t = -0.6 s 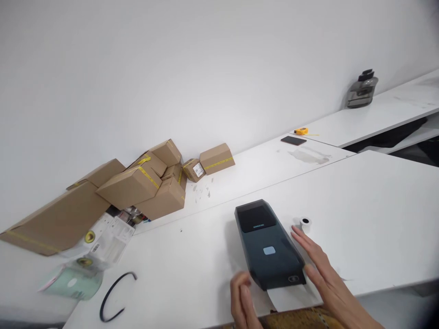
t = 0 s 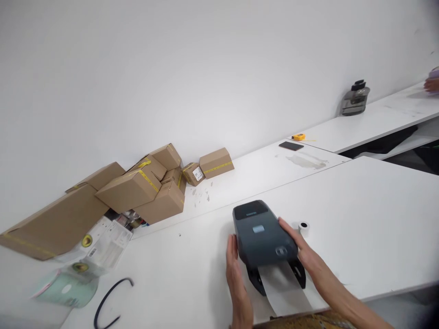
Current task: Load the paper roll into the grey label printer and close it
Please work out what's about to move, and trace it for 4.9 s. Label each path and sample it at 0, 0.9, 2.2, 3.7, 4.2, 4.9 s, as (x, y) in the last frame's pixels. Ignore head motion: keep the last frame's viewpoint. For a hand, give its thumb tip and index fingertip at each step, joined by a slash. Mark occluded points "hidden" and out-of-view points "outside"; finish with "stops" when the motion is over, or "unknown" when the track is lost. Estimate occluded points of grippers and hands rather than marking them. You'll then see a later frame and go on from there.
large white paper roll: hidden (255, 233) (285, 205) (276, 208) stops
small white paper roll: (304, 229) (304, 229) hidden (261, 242) stops
left hand: (229, 255)/(227, 236) (243, 229)/(233, 220) (239, 230)/(232, 220) (242, 230)/(241, 224) (246, 229)/(244, 224) (266, 265)/(268, 257)
right hand: (292, 246)/(280, 220) (258, 237)/(248, 224) (290, 214)/(274, 195) (263, 246)/(263, 240) unknown

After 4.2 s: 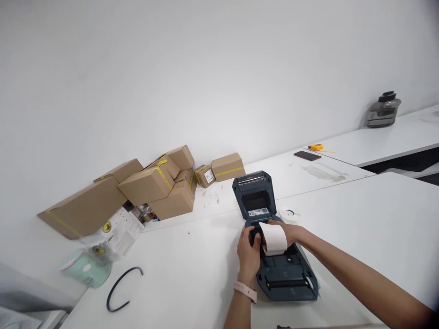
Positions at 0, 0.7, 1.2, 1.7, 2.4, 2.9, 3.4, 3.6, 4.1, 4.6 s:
left hand: (257, 233)/(256, 228) (277, 271)/(280, 263) (285, 295)/(293, 296) (285, 307)/(296, 311) (283, 306)/(269, 281) (277, 290)/(276, 281) (298, 321)/(298, 317) (297, 314)/(302, 316) (260, 298)/(255, 277) (254, 269)/(247, 248)

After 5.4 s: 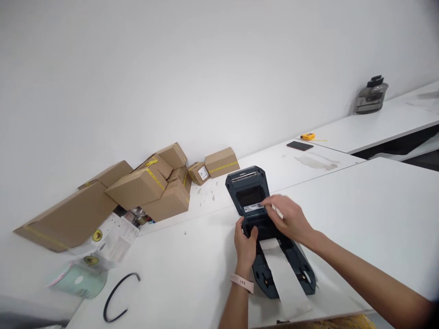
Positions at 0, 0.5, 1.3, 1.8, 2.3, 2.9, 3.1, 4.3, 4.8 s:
grey label printer: (272, 243) (270, 242) (269, 240) (262, 223) (262, 222) (270, 240) stops
small white paper roll: (270, 244) (269, 245) (304, 221) stops
left hand: (254, 226)/(244, 217) (249, 226)/(240, 214) (248, 227)/(246, 218) (246, 229)/(250, 226) (246, 229)/(250, 226) (248, 230)/(251, 226) (248, 231)/(251, 226) stops
right hand: (266, 206)/(258, 202) (263, 246)/(260, 245) (306, 219)/(299, 214) unknown

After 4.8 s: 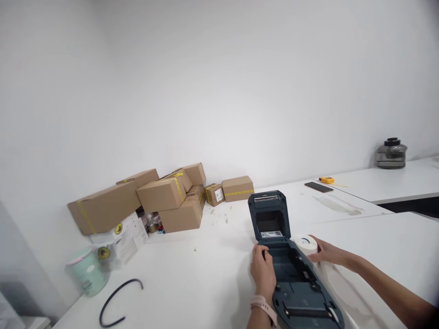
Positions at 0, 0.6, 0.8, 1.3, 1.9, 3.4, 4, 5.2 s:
grey label printer: (288, 269) (285, 262) (284, 261) (287, 264) (292, 265) (296, 275) stops
large white paper roll: (306, 246) (294, 251) (288, 254) (283, 262) (286, 264) stops
left hand: (264, 254)/(269, 251) (263, 252)/(268, 250) (263, 250)/(266, 249) (265, 251)/(267, 248) (285, 268)/(264, 252) (276, 292)/(266, 283) (286, 291)/(269, 285) unknown

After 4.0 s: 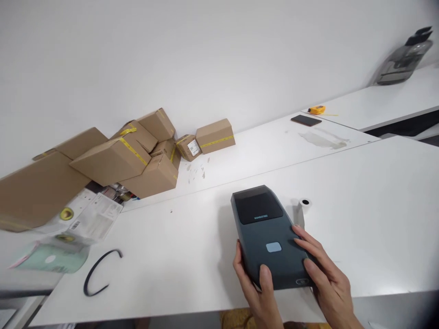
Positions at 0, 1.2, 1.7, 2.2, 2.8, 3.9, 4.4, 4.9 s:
grey label printer: (270, 239) (269, 240) (269, 240) (269, 240) (270, 241) (272, 236) (266, 226) (263, 227)
right hand: (303, 259)/(291, 242) (321, 285)/(292, 251) (302, 278)/(283, 259) (283, 260)/(269, 249) (309, 269)/(287, 237) (316, 265)/(298, 220) (255, 145)/(250, 134) (254, 200)/(247, 193)

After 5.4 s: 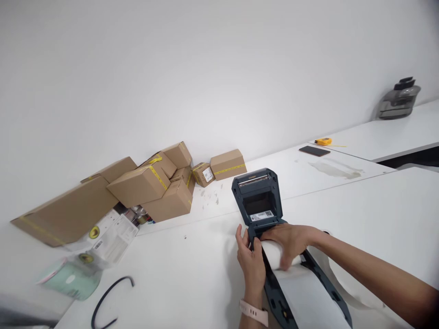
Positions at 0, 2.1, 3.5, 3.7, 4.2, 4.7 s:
grey label printer: (283, 256) (283, 258) (285, 257) (285, 257) (291, 263) (289, 271)
large white paper roll: (279, 253) (294, 205) stops
left hand: (255, 237)/(241, 225) (257, 238)/(251, 228) (311, 321)/(320, 327) unknown

